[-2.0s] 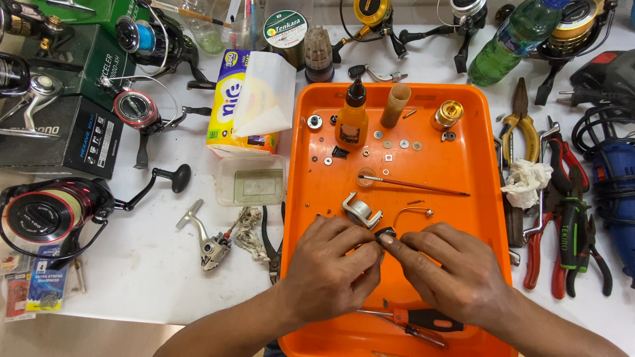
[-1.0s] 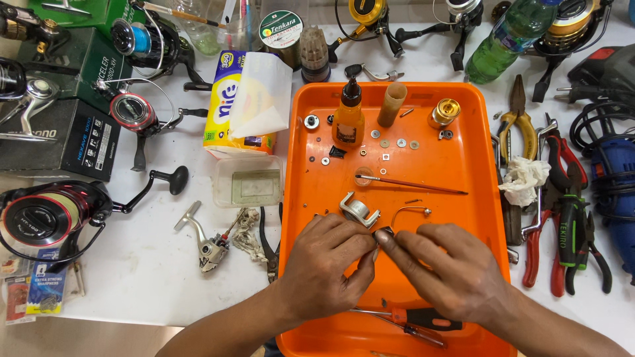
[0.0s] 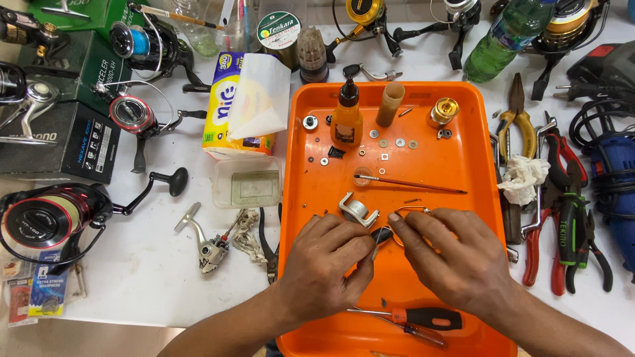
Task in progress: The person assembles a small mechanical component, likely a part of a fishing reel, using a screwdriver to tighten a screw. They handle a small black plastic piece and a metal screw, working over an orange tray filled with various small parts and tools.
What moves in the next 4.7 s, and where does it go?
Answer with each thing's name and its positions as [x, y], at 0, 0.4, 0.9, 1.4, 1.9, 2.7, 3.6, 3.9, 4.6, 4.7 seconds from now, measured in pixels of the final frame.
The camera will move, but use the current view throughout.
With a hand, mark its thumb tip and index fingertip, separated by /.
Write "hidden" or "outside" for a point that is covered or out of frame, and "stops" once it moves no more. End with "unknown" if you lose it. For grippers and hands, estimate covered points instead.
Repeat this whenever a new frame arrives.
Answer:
small dark piece of sandpaper: hidden hidden hidden hidden hidden [396, 262] hidden hidden hidden [420, 243]
left hand: [373, 245]/[374, 247] [373, 251]/[370, 257] [378, 255]/[375, 261] [373, 252]/[369, 258] [372, 248]/[372, 255] [377, 245]/[373, 255] [383, 258]/[381, 260] [374, 253]/[369, 261] [365, 242]/[358, 250] [368, 248]/[364, 256]
right hand: [405, 231]/[393, 218] [410, 234]/[395, 223] [400, 246]/[391, 237] [390, 256]/[393, 250] [384, 264]/[384, 260] [387, 267]/[384, 257] [393, 269]/[390, 265] [393, 273]/[386, 275] [414, 258]/[408, 254] [402, 250]/[400, 242]

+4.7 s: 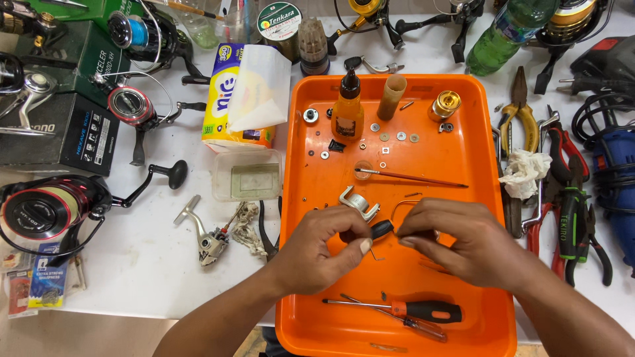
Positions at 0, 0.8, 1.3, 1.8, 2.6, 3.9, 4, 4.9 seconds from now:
small bent metal wire pin: [374, 255] [378, 263] [379, 244] [385, 238] hidden hidden hidden hidden
small dark piece of sandpaper: [421, 236] [407, 262] [401, 247] [415, 229] [389, 227] hidden hidden [386, 225]
left hand: [368, 241]/[364, 249] [375, 251]/[371, 255] [372, 234]/[367, 240] [379, 246]/[379, 248] [381, 241]/[386, 242] [376, 238]/[383, 243] [372, 235]/[380, 240] [376, 235]/[384, 238]
right hand: [402, 243]/[400, 235] [384, 268]/[382, 264] [383, 250]/[376, 245] [399, 235]/[390, 227] [399, 232]/[393, 219] [401, 232]/[383, 215] [402, 233]/[382, 217] [402, 228]/[386, 211]

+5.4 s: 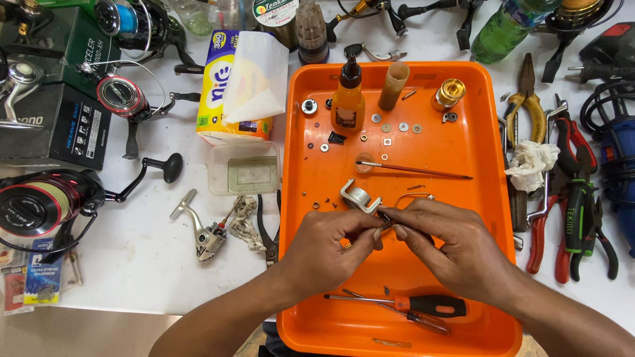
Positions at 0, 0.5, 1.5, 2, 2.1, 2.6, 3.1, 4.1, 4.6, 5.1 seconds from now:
small bent metal wire pin: [385, 229] hidden hidden hidden hidden hidden hidden [384, 242] [390, 234] [386, 238]
small dark piece of sandpaper: [385, 218] [384, 221] [384, 220] [382, 217] [383, 218] [387, 222] [390, 220] [406, 235] [412, 239] [417, 242]
left hand: [379, 232]/[387, 229] [379, 235]/[386, 234] [377, 233]/[384, 231] [374, 229]/[378, 229] [369, 225]/[375, 219] [378, 233]/[386, 232] [375, 236]/[391, 229] [380, 245]/[383, 254] [378, 242]/[380, 232] [373, 239]/[376, 244]
right hand: [397, 230]/[381, 210] [398, 233]/[379, 213] [402, 233]/[379, 215] [403, 232]/[383, 213] [408, 227]/[388, 208] [412, 219]/[396, 202] [414, 231]/[387, 220] [400, 243]/[392, 232] [405, 235]/[409, 228] [403, 245]/[396, 233]

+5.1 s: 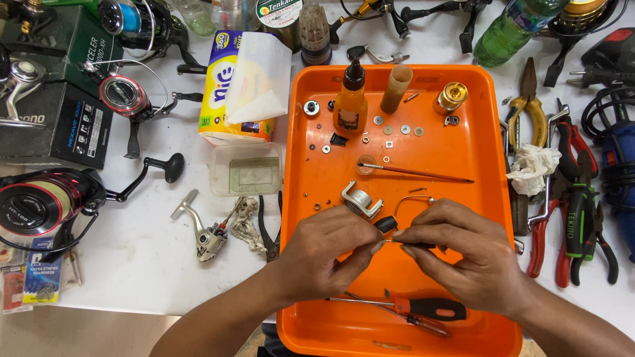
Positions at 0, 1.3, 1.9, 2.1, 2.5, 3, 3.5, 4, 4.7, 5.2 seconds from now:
right hand: [405, 247]/[399, 235] [389, 256]/[389, 243] [390, 259]/[384, 243] [391, 257]/[395, 241] [393, 254]/[387, 240] [394, 247]/[395, 241] [396, 249]/[392, 246] [394, 244]/[385, 239] [394, 248]/[400, 245] [394, 250]/[395, 246]

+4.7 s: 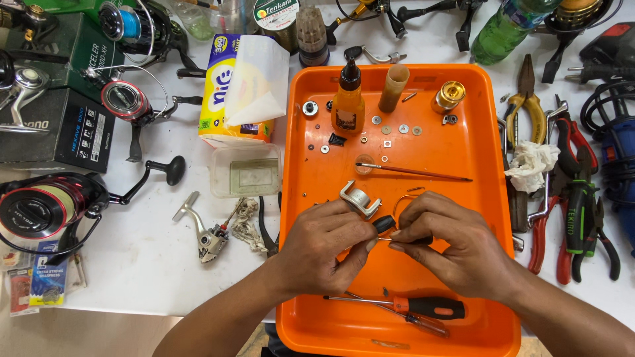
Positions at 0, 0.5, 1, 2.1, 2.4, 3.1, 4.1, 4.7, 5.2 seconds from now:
small bent metal wire pin: [384, 239] [383, 238] [382, 238] [379, 233] [372, 234] hidden [376, 246] [380, 252] [378, 258]
small dark piece of sandpaper: [419, 241] [414, 238] [407, 238] [410, 233] [396, 238] hidden hidden hidden [396, 271]
left hand: [369, 236]/[370, 244] [369, 235]/[370, 243] [371, 237]/[371, 243] [368, 233]/[368, 237] [366, 229]/[361, 241] [371, 235]/[366, 244] [372, 240]/[366, 248] [373, 247]/[367, 254] [375, 254]/[370, 263]
right hand: [392, 247]/[398, 243] [392, 248]/[393, 244] [392, 245]/[382, 240] [392, 246]/[388, 227] [389, 254]/[381, 228] [394, 256]/[374, 242] [394, 259]/[387, 250] [391, 268]/[384, 266] [388, 279]/[377, 269]

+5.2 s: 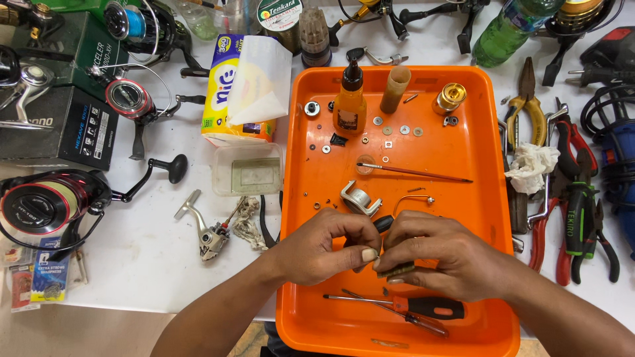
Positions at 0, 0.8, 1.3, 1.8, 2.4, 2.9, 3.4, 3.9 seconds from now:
small bent metal wire pin: [378, 257] [382, 260] [384, 261] [384, 261] [383, 238] [374, 235] [377, 228] hidden
small dark piece of sandpaper: [396, 270] [398, 275] [406, 273] [406, 272] [400, 255] [396, 242] [393, 234] [375, 233]
left hand: [375, 252]/[371, 262] [377, 256]/[374, 266] [379, 254]/[374, 261] [378, 254]/[371, 261] [370, 235]/[369, 240] [371, 232]/[371, 239] [370, 224]/[365, 231] [370, 226]/[368, 235]
right hand: [389, 278]/[378, 268] [391, 284]/[376, 273] [391, 276]/[390, 275] [391, 282]/[391, 274] [408, 227]/[398, 221] [383, 245]/[377, 234] [383, 241]/[387, 229] [385, 229]/[372, 214]

